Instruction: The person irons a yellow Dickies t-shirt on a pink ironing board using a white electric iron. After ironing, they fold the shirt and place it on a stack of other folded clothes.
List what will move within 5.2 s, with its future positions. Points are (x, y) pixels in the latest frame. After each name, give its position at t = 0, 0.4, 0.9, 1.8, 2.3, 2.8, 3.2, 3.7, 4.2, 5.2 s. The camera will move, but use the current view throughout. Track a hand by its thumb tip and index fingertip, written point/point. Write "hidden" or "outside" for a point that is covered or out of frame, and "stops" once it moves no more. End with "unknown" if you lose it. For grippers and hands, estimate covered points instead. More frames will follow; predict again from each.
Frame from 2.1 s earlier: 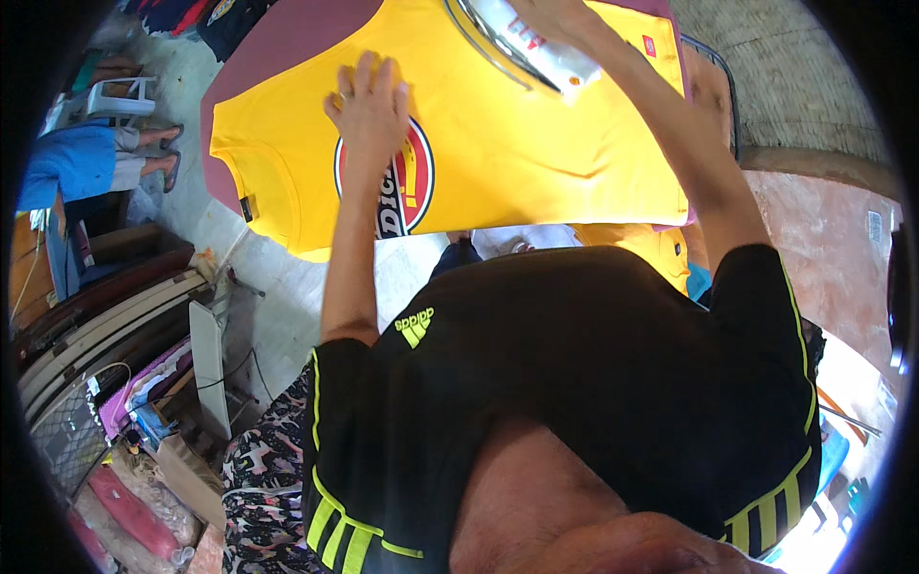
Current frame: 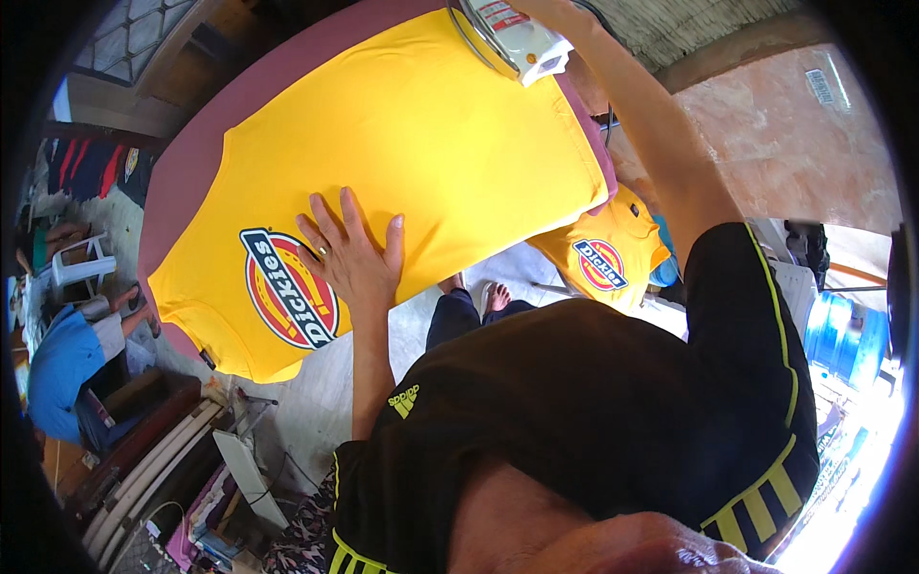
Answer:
yellow Dickies sleeveless shirt: (391, 179) (391, 179) (391, 179) (391, 179) (375, 204) (392, 190) (389, 176) (395, 188) (391, 198) (391, 198)
white electric iron: (514, 34) (482, 110) (473, 94) (371, 151) (311, 96) (210, 214) (186, 250) (193, 218) (409, 33) (599, 59)
left hand: (391, 223)/(341, 195) (396, 223)/(342, 199) (386, 224)/(329, 199) (322, 242)/(289, 239) (171, 283)/(154, 290) (161, 294)/(158, 295) (170, 313)/(167, 314) (164, 307)/(162, 312) (502, 121)/(492, 120) (531, 291)/(530, 280)
right hand: outside (446, 63)/(457, 58) (433, 41)/(429, 32) (325, 164)/(336, 143) (261, 110)/(250, 104) (161, 257)/(162, 240) (132, 296)/(134, 274) (136, 253)/(142, 227) outside (599, 34)/(603, 24)

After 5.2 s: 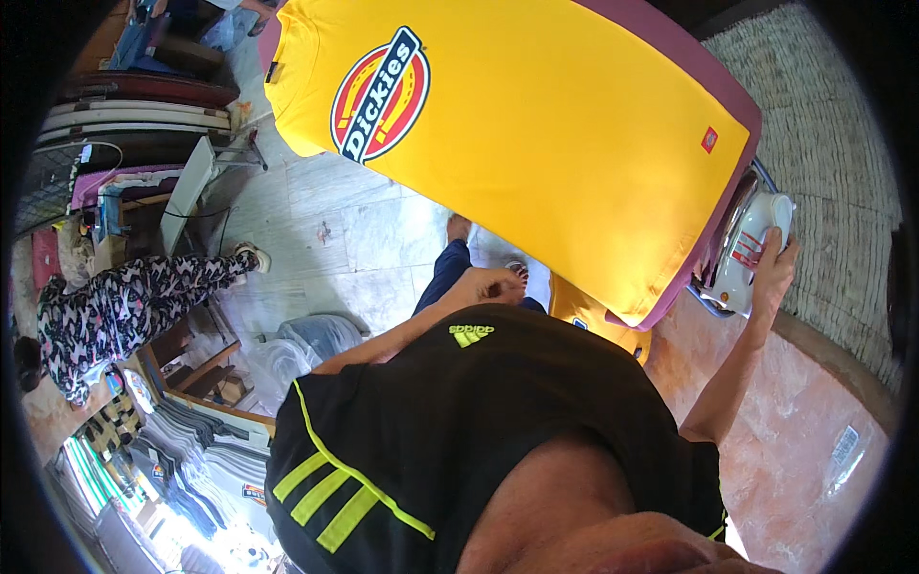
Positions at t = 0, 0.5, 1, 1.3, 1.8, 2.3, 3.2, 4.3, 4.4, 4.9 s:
yellow Dickies sleeveless shirt: (510, 136) (517, 132) (541, 157) (573, 196) (647, 117) hidden (491, 180) (513, 149) (520, 142) (516, 153)
left hand: (511, 300)/(520, 292) (498, 230)/(499, 229) (463, 282)/(474, 264) (189, 296)/(167, 194) unknown
right hand: (772, 227)/(782, 228) (697, 98)/(702, 75) (781, 124)/(755, 105) unknown

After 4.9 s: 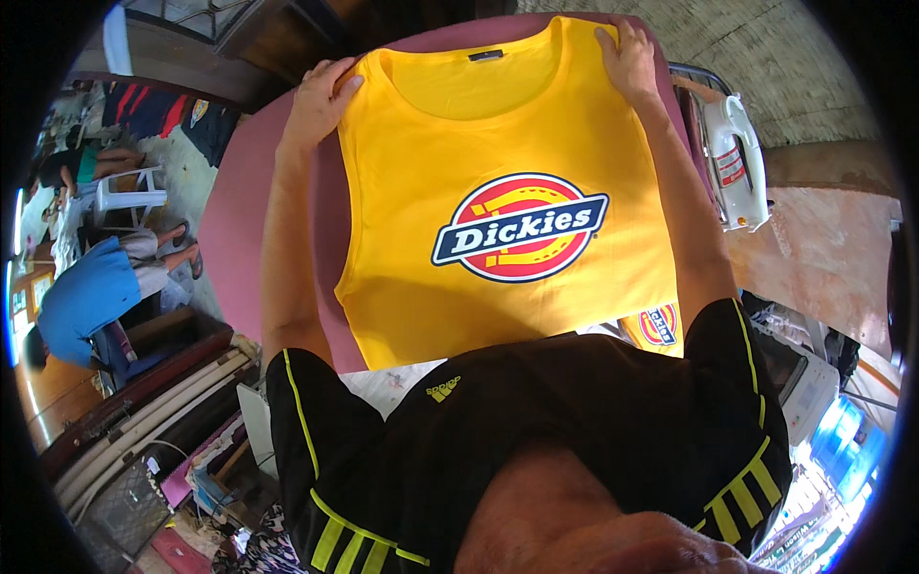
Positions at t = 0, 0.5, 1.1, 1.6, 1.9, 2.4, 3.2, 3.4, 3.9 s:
left hand: (353, 77)/(349, 63) (353, 68)/(344, 63) (444, 207)/(414, 161) (541, 274)/(508, 228) (491, 292)/(445, 265) (510, 496)/(518, 468) (517, 478)/(528, 454) (523, 478)/(534, 456) (515, 429)/(516, 408)
right hand: (600, 33)/(612, 19) (608, 27)/(614, 23) (535, 180)/(538, 147) (626, 248)/(652, 200) (639, 238)/(663, 195) (639, 228)/(660, 189) stops

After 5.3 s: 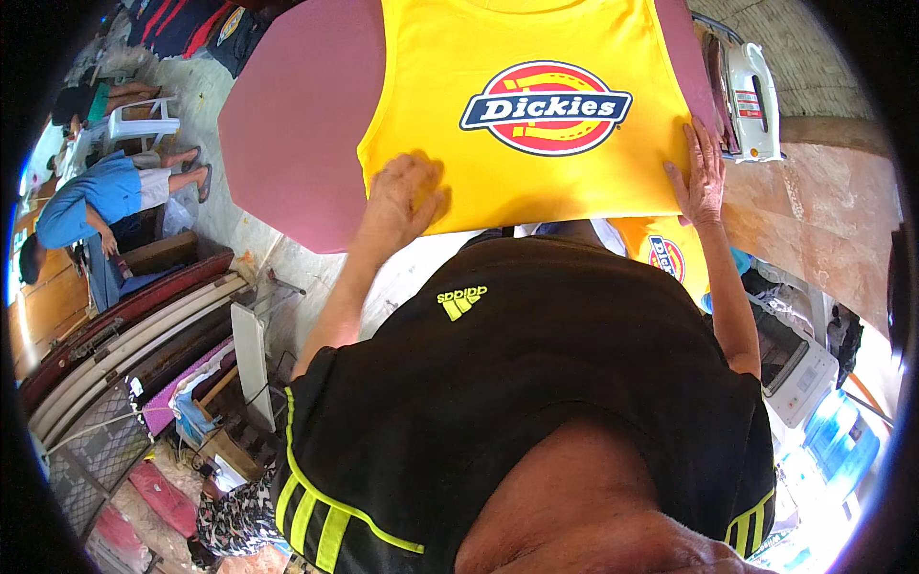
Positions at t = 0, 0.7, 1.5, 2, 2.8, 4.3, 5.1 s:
white electric iron: (748, 103) (748, 103) (772, 173) (706, 160) (662, 29) (653, 19) (654, 22)
left hand: (440, 203)/(432, 177) (674, 195)/(698, 167) (665, 143)/(689, 135) (636, 36)/outside outside outside outside
right hand: (668, 160)/(686, 124) (758, 134)/(773, 120) (778, 141)/(780, 135) (706, 150)/(722, 140) outside outside outside

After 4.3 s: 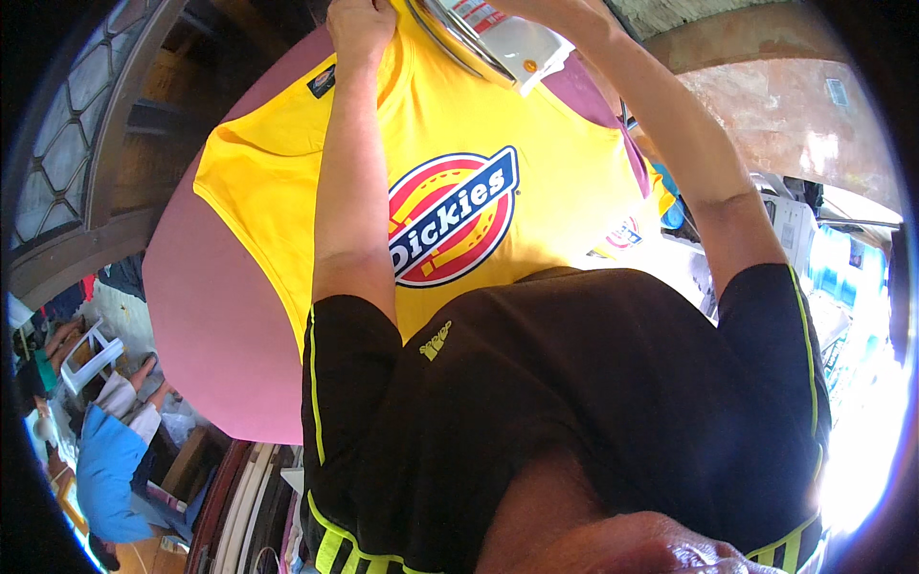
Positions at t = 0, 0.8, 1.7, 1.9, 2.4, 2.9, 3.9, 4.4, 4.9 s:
yellow Dickies sleeveless shirt: (452, 222) (466, 224) (438, 231) (442, 229) (447, 229) (445, 229) (428, 244) (429, 247) (419, 257)
white electric iron: (491, 32) (490, 46) (474, 40) (464, 55) (394, 127) (350, 164) (307, 134) (280, 119) (289, 119)
left hand: outside outside (201, 166)/(199, 165) (196, 145)/(195, 161) (198, 147)/(199, 155) (204, 138)/(205, 149) (201, 146)/(204, 154) (206, 160)/(200, 158) (204, 166)/(198, 163)
right hand: outside outside (476, 21)/outside (477, 42)/(452, 18) (387, 115)/(361, 86) (321, 177)/(305, 146) (245, 143)/(252, 106) (188, 110)/(219, 76) (195, 111)/(227, 72)

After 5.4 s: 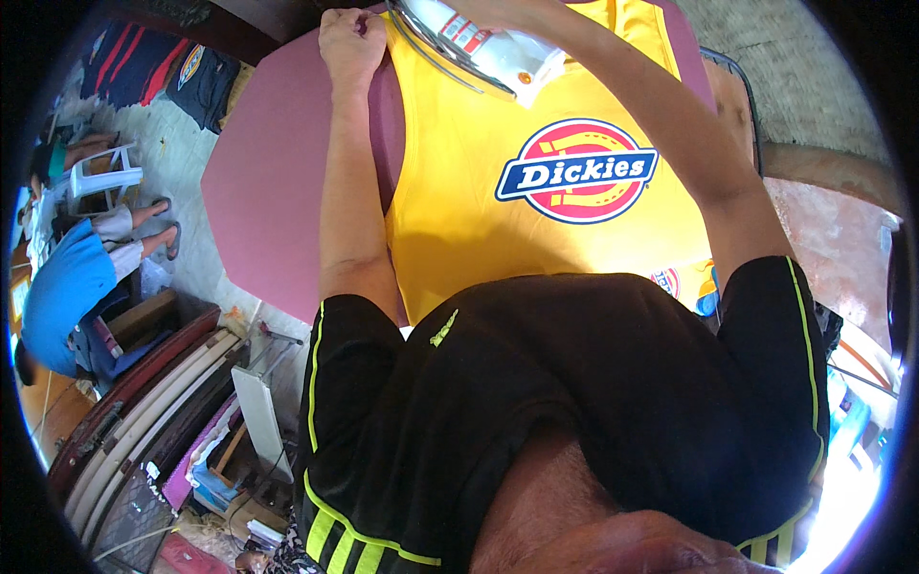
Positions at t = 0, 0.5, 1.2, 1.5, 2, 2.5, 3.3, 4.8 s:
yellow Dickies sleeveless shirt: (557, 187) (561, 184) (560, 187) (563, 189) (560, 184) (565, 190) (562, 195) (579, 185)
white electric iron: (474, 46) (509, 33) (501, 39) (484, 17) (506, 53) (510, 38) (439, 218) (584, 66)
left hand: (374, 15)/(367, 14) (376, 14)/(369, 15) (364, 22)/(362, 21) (376, 14)/(366, 14) (359, 19)/(353, 21) (385, 207)/(370, 226) (391, 307)/(378, 311) (455, 94)/(420, 60)
right hand: outside outside outside outside (461, 12)/outside (434, 13)/outside (420, 228)/(398, 203) (575, 53)/(575, 28)

